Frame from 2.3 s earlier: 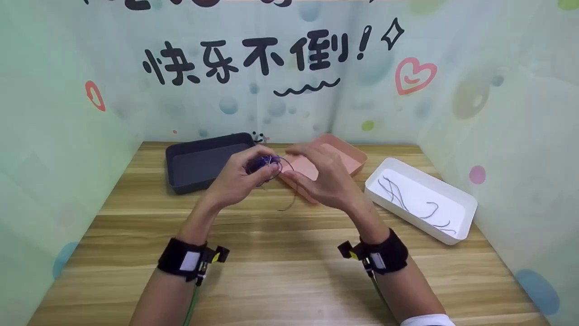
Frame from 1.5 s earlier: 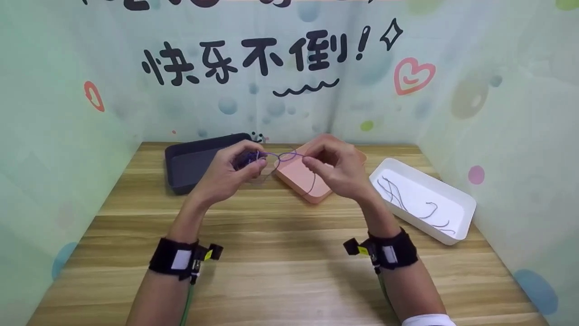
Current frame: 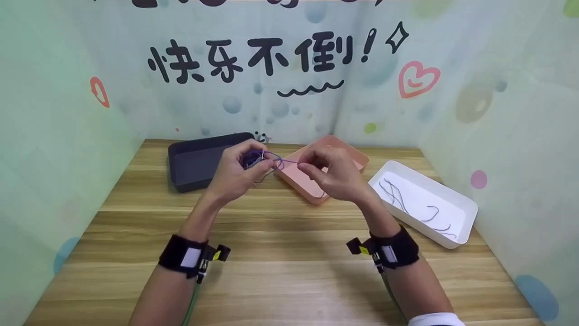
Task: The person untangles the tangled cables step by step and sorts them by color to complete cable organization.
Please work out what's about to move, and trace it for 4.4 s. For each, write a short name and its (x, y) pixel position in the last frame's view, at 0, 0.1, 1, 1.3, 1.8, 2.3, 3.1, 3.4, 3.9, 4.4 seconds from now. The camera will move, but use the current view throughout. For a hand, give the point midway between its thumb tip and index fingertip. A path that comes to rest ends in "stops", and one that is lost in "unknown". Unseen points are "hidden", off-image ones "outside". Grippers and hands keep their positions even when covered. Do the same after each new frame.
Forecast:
tangled cable bundle: (257, 160) (257, 161) (240, 157) (236, 151) (248, 150) (253, 160) (268, 164) (269, 166) (263, 164) (260, 163)
purple cable: (291, 162) (294, 163) (334, 139) (327, 142) (323, 170) (312, 181) stops
purple cable: hidden hidden hidden hidden hidden hidden (280, 149) (285, 152) (285, 160) (293, 163)
left hand: (269, 153) (270, 155) (255, 151) (250, 144) (252, 141) (255, 139) (275, 149) (278, 153) (276, 158) (273, 159)
right hand: (299, 161) (301, 159) (342, 131) (334, 138) (329, 162) (325, 140) (289, 146) (293, 149) (297, 153) (307, 151)

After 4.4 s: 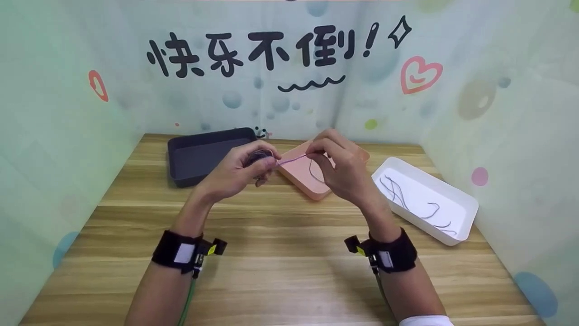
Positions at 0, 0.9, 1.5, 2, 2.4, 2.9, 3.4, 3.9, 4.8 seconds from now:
tangled cable bundle: (261, 158) (245, 149) (246, 148) (262, 155) (266, 158) (266, 157) (254, 155) (235, 144) (240, 147)
purple cable: (293, 158) (296, 152) (272, 148) (285, 158) (286, 162) (291, 163) (306, 161) (334, 135) (312, 166)
left hand: (273, 154) (255, 131) (254, 129) (271, 137) (276, 141) (279, 150) (268, 144) (248, 128) (241, 121)
right hand: (308, 147) (328, 141) (319, 134) (278, 159) (283, 156) (291, 154) (314, 145) (338, 130) (316, 159)

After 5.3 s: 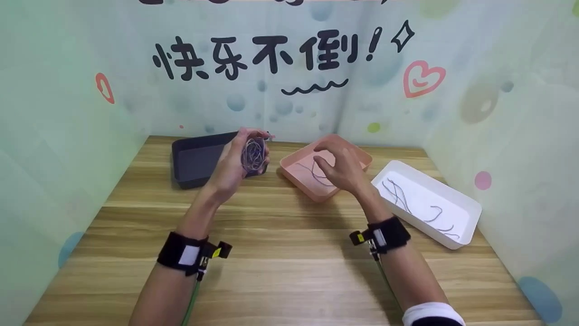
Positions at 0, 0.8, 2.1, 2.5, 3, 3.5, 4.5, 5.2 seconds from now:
tangled cable bundle: (254, 154) (267, 156) (274, 158) (275, 159) (270, 161) stops
purple cable: hidden hidden (283, 156) (288, 159) (291, 154) (297, 158) (305, 142) (312, 141)
left hand: (256, 128) (264, 127) (283, 149) (285, 151) (278, 153) (279, 158) (272, 140) (273, 141)
right hand: (313, 148) (271, 170) (288, 158) (291, 155) (297, 153) (300, 153) (312, 135) (304, 149)

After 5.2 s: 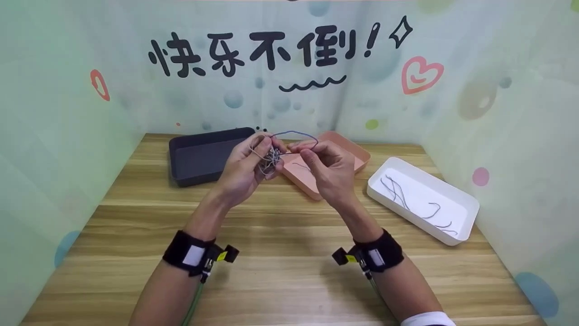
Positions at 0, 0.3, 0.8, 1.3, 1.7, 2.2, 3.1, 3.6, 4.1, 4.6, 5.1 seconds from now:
tangled cable bundle: (269, 160) (268, 161) (273, 166) (269, 160) (266, 155) (270, 160) (244, 151) (246, 153) (260, 156) (267, 170) (247, 163)
purple cable: (310, 137) (314, 133) (314, 137) (313, 136) (311, 134) (305, 140) (291, 143) (294, 140) (285, 153) (295, 160) (317, 146)
left hand: (271, 137) (273, 139) (280, 146) (271, 137) (282, 145) (279, 142) (251, 134) (255, 138) (270, 144) (279, 166) (262, 159)
right hand: (302, 145) (308, 143) (310, 143) (309, 144) (308, 143) (304, 146) (320, 143) unknown

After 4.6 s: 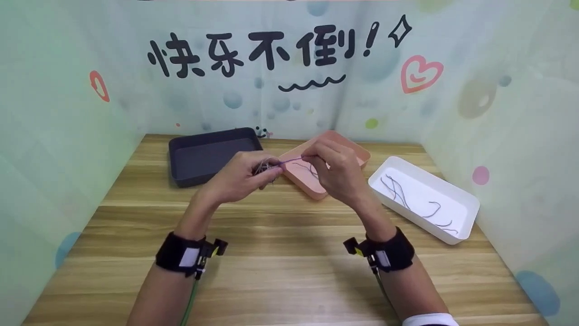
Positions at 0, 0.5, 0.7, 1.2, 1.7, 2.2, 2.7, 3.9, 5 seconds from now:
tangled cable bundle: (266, 169) (246, 163) (241, 158) (235, 147) (245, 149) (259, 145) (275, 151) (288, 150) (290, 169)
purple cable: (294, 159) (317, 145) (325, 140) (322, 143) (319, 160) (309, 167) hidden hidden hidden
left hand: (278, 166) (261, 158) (254, 149) (243, 129) (244, 125) (254, 125) (268, 130) (275, 135) (279, 154)

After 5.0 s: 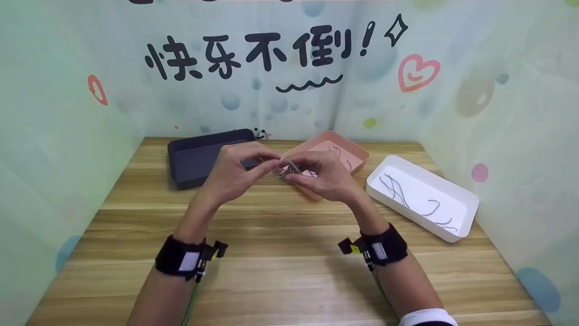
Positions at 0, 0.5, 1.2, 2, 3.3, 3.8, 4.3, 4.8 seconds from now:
tangled cable bundle: (288, 169) (293, 173) (300, 171) (309, 169) hidden (320, 163) (316, 165) (315, 169)
white cable: (283, 161) (275, 158) (258, 145) (260, 146) (262, 146) (268, 160) (275, 175) (287, 165)
left hand: (276, 155) (265, 148) (241, 134) (231, 131) (229, 134) (260, 143) (288, 155) (278, 156)
right hand: (284, 165) (287, 165) (298, 164) (304, 161) unknown

